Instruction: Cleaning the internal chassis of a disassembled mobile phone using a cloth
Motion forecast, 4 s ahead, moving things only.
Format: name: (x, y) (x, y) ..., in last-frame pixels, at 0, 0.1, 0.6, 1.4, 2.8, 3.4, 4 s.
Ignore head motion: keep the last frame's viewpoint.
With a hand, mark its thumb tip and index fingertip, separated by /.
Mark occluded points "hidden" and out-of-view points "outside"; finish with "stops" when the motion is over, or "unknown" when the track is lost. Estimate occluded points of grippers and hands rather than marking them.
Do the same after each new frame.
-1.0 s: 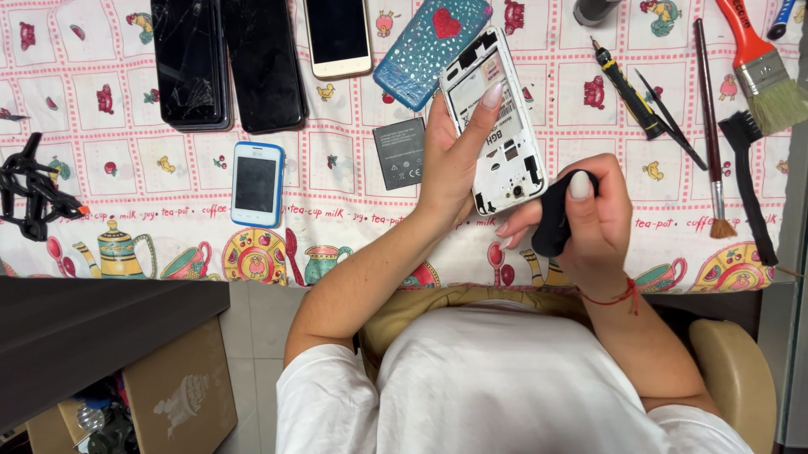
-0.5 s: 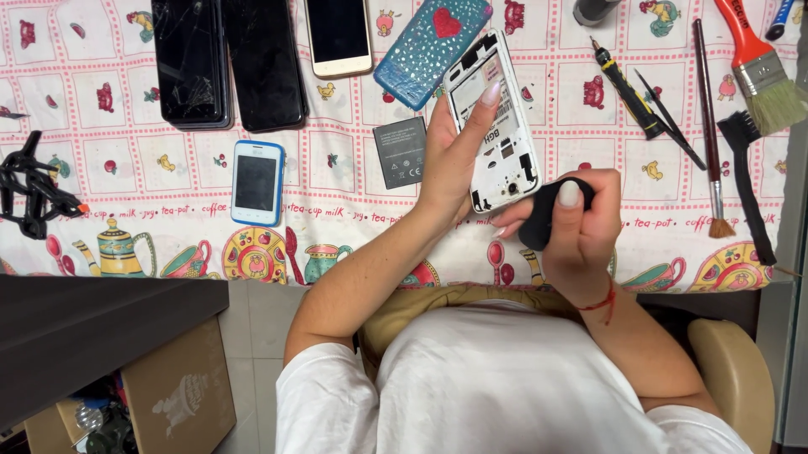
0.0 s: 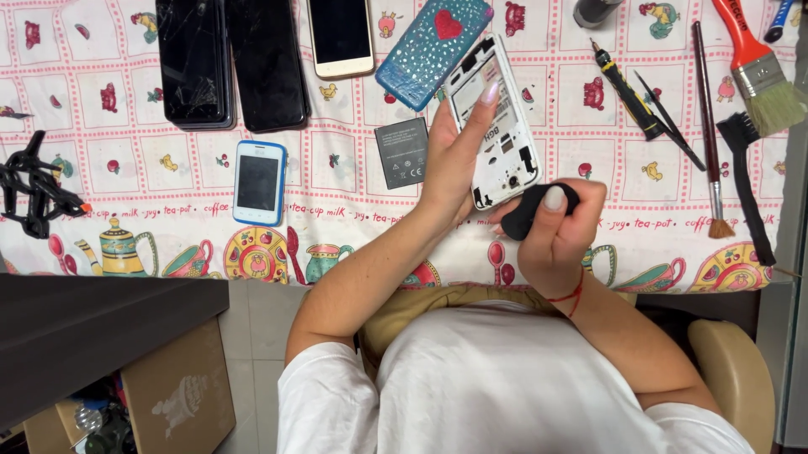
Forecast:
white disassembled phone chassis: (492, 122) (494, 122) (488, 117) (531, 105) (527, 115) (525, 109) (523, 118)
black cleaning cloth: (530, 209) (521, 213) (523, 209) (613, 188) (615, 205) (612, 193) (611, 200)
left hand: (489, 93)/(487, 70) (490, 91)/(487, 75) (482, 88)/(473, 69) (516, 117)/(510, 71) (524, 139)/(529, 103) (521, 131)/(527, 104) (521, 137)/(520, 107)
right hand: (554, 195)/(553, 196) (537, 197)/(537, 202) (545, 189)/(542, 193) (574, 180)/(616, 153) (550, 180)/(623, 201) (554, 176)/(617, 189) (561, 179)/(623, 195)

